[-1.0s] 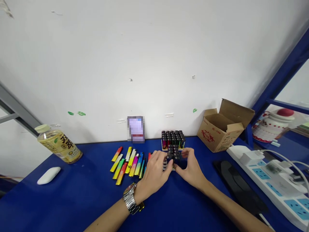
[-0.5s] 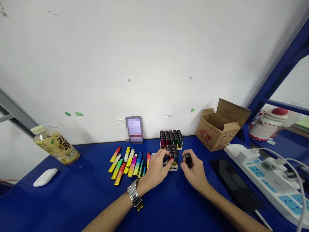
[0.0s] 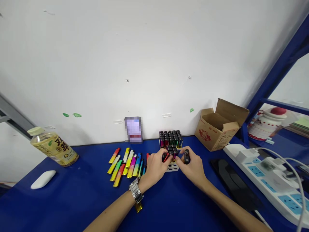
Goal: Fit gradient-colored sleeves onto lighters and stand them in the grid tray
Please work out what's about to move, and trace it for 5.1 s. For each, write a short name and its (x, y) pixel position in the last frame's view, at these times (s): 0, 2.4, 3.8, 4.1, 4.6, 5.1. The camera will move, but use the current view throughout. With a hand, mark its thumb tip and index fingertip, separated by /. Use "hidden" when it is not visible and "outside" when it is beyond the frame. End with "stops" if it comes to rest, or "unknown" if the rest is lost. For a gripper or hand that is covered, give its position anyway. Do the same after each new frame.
bunch of gradient lighters: (172, 154) (132, 171) (126, 169) (122, 170) (129, 171) (131, 172)
left hand: (171, 156)/(169, 155) (131, 167)/(129, 156) (123, 149)/(123, 152) (115, 154)/(115, 156) (129, 158)/(128, 160) (129, 164)/(129, 159)
right hand: (178, 155)/(181, 155) (143, 149)/(142, 149) (176, 150)/(174, 148) (177, 153)/(176, 151) (146, 156)/(154, 161) (141, 154)/(145, 160)

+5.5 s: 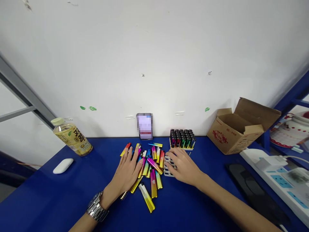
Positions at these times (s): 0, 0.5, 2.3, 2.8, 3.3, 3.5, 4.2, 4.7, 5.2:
white grid tray: (176, 166) (184, 162) (181, 161) stops
red-gold gradient lighter: hidden hidden (179, 148) (178, 149) (169, 150) (170, 151) (172, 152) stops
magenta-gold gradient lighter: (155, 166) (169, 176) (173, 178) (173, 178) (173, 178) (173, 178) (173, 178) (170, 172) (189, 154)
left hand: (141, 161)/(139, 146) (137, 158)/(136, 148) (119, 142)/(122, 145) (122, 144)/(124, 147) stops
right hand: (168, 163)/(165, 158) (167, 157)/(168, 159) (178, 141)/(178, 152) (177, 143)/(177, 152) (169, 145)/(165, 149) (170, 144)/(166, 149) (171, 154)/(172, 155) (167, 173)/(166, 171) (187, 143)/(188, 157)

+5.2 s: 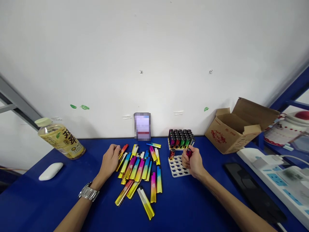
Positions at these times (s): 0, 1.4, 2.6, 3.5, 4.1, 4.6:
magenta-gold gradient lighter: (189, 155) (175, 158) stops
pink-yellow gradient lighter: (153, 153) (153, 153) (151, 151) (196, 144) (189, 152) (190, 152)
right hand: (187, 144)/(189, 158) (180, 155)/(173, 156) (150, 155)/(152, 155) (191, 136)/(191, 143) (184, 142)/(189, 155) (183, 147)/(190, 154)

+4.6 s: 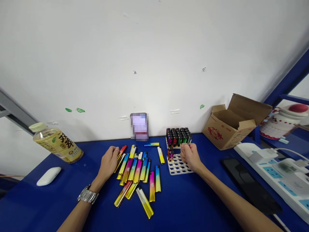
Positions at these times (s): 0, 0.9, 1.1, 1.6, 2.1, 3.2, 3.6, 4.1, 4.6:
pink-yellow gradient lighter: (187, 150) (184, 144) (178, 158) (171, 160) (171, 160) (171, 160) (171, 160) (171, 160) hidden
blue-yellow gradient lighter: (147, 171) (147, 171) (147, 171) (147, 171) (145, 173) (188, 148) (188, 149) (184, 146) (175, 162)
right hand: (180, 146)/(187, 152) (181, 144)/(181, 146) (178, 154)/(177, 154) (165, 164)/(178, 170) (141, 167)/(145, 167) (182, 144)/(189, 152) (181, 144)/(187, 151) (185, 141)/(180, 145) (173, 160)/(174, 161)

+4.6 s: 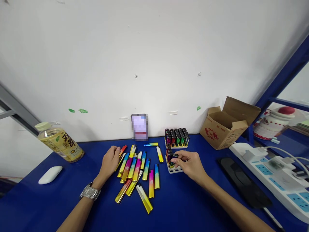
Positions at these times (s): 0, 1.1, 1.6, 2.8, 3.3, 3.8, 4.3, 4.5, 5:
blue-yellow gradient lighter: (157, 177) (160, 174) (183, 148) (184, 161) (175, 163) (171, 165) stops
pink-yellow gradient lighter: (151, 184) (151, 184) (151, 184) (151, 184) (151, 184) (151, 184) (151, 181) (154, 182) (187, 141)
right hand: (171, 158)/(172, 159) (160, 179)/(161, 182) (183, 137)/(183, 150) (180, 155)/(179, 159) (174, 163)/(171, 164) (172, 165)/(177, 173) (151, 184)/(155, 179) (159, 188)/(157, 184) (182, 138)/(183, 139)

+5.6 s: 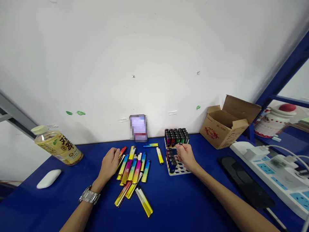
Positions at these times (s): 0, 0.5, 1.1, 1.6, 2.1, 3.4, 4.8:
pink-yellow gradient lighter: (182, 151) (183, 151) (175, 149) (174, 153) (175, 153) (175, 153) hidden
silver-gold gradient lighter: (144, 202) (144, 202) (144, 202) (144, 202) (142, 196) (186, 155) (179, 155)
red-yellow gradient lighter: (122, 152) (122, 152) (122, 152) (122, 152) (121, 149) (148, 156) (150, 154)
left hand: (119, 149)/(120, 154) (120, 149)/(120, 154) (120, 149)/(120, 154) (123, 151)/(119, 153) (122, 148)/(121, 149) (148, 147)/(148, 161) (150, 142)/(152, 159)
right hand: (174, 145)/(181, 153) (174, 145)/(181, 153) (175, 146)/(175, 148) (171, 153)/(177, 154) (144, 196)/(150, 190) (185, 144)/(187, 146) (180, 149)/(178, 151)

